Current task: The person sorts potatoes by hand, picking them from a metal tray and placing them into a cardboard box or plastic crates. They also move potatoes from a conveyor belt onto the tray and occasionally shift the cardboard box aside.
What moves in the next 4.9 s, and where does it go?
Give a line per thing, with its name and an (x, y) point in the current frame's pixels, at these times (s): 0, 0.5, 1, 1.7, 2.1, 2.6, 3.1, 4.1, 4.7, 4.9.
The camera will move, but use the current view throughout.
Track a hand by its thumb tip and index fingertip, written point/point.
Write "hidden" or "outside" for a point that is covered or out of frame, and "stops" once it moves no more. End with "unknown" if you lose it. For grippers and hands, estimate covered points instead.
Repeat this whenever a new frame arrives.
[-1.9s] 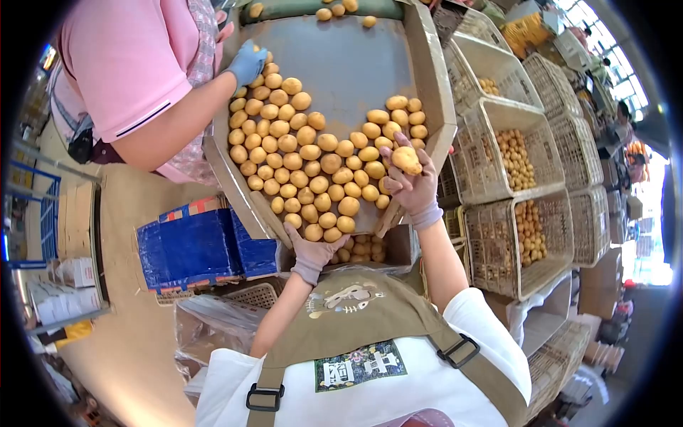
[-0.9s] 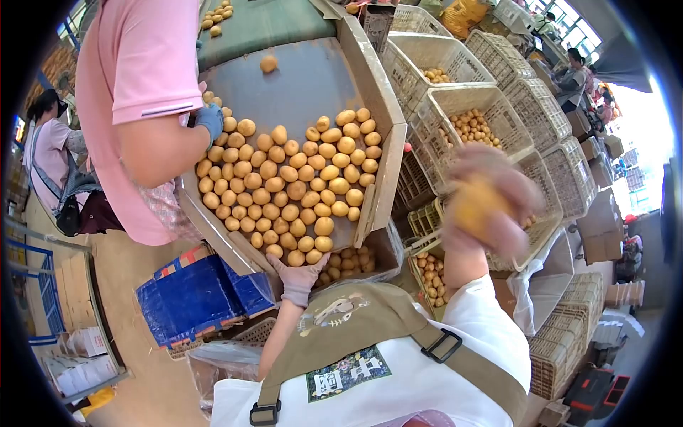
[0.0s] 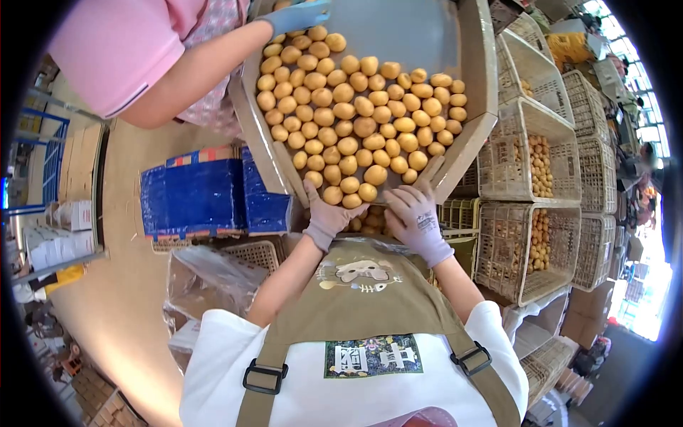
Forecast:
right hand: (388, 213)/(388, 197) (507, 178)/(539, 165) (379, 188)/(380, 168) (344, 174)/(339, 162) (384, 194)/(380, 172) (367, 209)/(363, 183) (364, 206)/(359, 172) (364, 211)/(357, 183) stops

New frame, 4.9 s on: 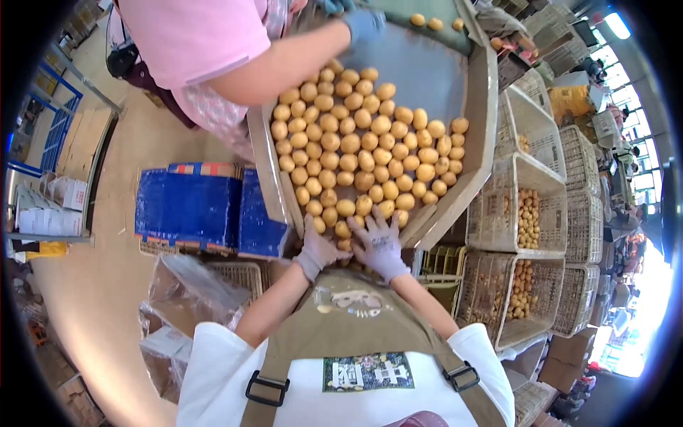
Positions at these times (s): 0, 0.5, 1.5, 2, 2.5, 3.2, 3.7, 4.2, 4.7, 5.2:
yellow potato: hidden (426, 156) (421, 149) (445, 149) hidden hidden hidden hidden hidden hidden
yellow potato: hidden hidden hidden (430, 141) (428, 131) (569, 154) (476, 207) (454, 232) (452, 233) hidden
right hand: (356, 244)/(351, 220) (356, 242)/(352, 219) (416, 161)/(416, 150) (455, 148)/(446, 141) (424, 135)/(434, 128) (568, 156)/(575, 147) (493, 216)/(469, 198) (476, 223)/(459, 212) (471, 229)/(454, 222) (385, 220)/(390, 202)

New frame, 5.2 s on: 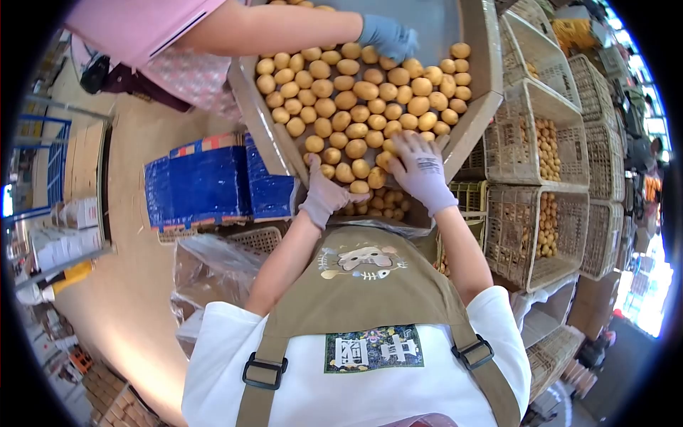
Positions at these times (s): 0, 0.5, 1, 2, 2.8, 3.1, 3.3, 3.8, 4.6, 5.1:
oval yellow potato: hidden hidden hidden hidden (353, 141) (353, 141) (353, 141) (353, 141) (351, 160) (562, 276)
right hand: (394, 156)/(397, 136) (376, 179)/(374, 154) (376, 169)/(374, 150) (451, 206)/(459, 187) (382, 166)/(384, 147) (380, 164)/(377, 138) (387, 164)/(383, 143) (372, 157)/(374, 132) (363, 164)/(361, 145) (558, 284)/(558, 271)

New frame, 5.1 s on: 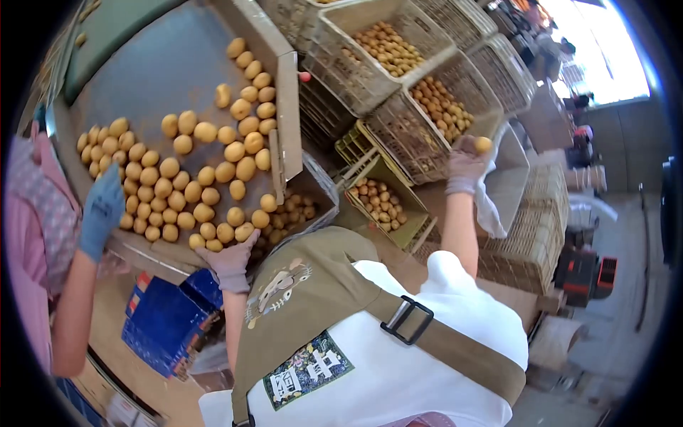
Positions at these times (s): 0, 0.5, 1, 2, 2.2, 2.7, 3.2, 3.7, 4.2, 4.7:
yellow potato: hidden hidden hidden (317, 156) (482, 144) hidden hidden hidden hidden hidden
left hand: (195, 239)/(222, 216) (195, 244)/(224, 221) (197, 242)/(227, 215) (188, 241)/(213, 210) (191, 238)/(217, 208) (195, 243)/(222, 213) (214, 237)/(227, 216) (192, 245)/(219, 211) stops
right hand: (489, 149)/(478, 139) (264, 215)/(248, 198) (250, 240)/(227, 228) (323, 165)/(307, 143) (489, 141)/(482, 132) (262, 219)/(243, 205) (241, 196)/(238, 187) (206, 140)/(211, 134) (181, 191)/(170, 168) (249, 66)/(238, 42)

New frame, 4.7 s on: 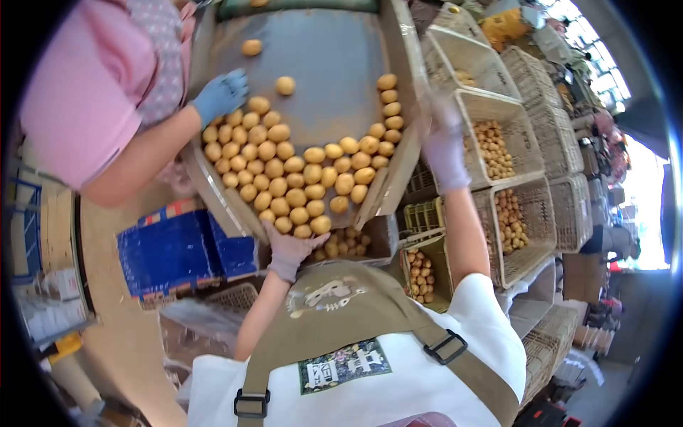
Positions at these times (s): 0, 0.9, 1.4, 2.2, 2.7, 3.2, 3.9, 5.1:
yellow potato: hidden hidden hidden (288, 139) (288, 139) (288, 139) (378, 148) hidden
right hand: (416, 114)/(417, 90) (453, 103)/(461, 87) (332, 219)/(329, 200) (319, 219)/(315, 203) (321, 227)/(302, 205) (300, 160)/(299, 151) (373, 154)/(378, 134) (440, 247)/(446, 242)

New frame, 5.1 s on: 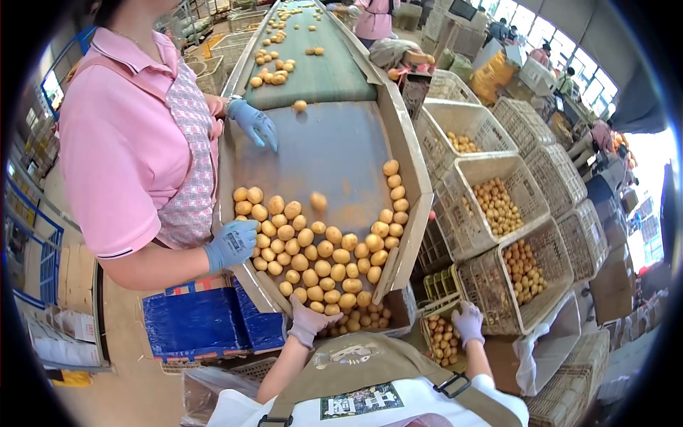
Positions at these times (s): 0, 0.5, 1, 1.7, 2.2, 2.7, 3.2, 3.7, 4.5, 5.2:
yellow potato: hidden hidden hidden hidden hidden (360, 239) (361, 239) (337, 267) hidden hidden
left hand: (293, 289)/(320, 283) (292, 290)/(321, 283) (340, 311)/(314, 286) (334, 303)/(321, 287) (294, 301)/(317, 295) (303, 297)/(323, 294) (289, 294)/(319, 289) (290, 293)/(320, 286) (296, 294)/(329, 288) (297, 293)/(324, 282)
right hand: (454, 309)/(461, 304) (376, 285)/(375, 275) (377, 287)/(375, 279) (359, 303)/(356, 295) (344, 294)/(337, 272) (348, 292)/(341, 271) (362, 249)/(361, 231) (343, 284)/(336, 265) (341, 275)/(343, 250) (426, 149)/(434, 127)

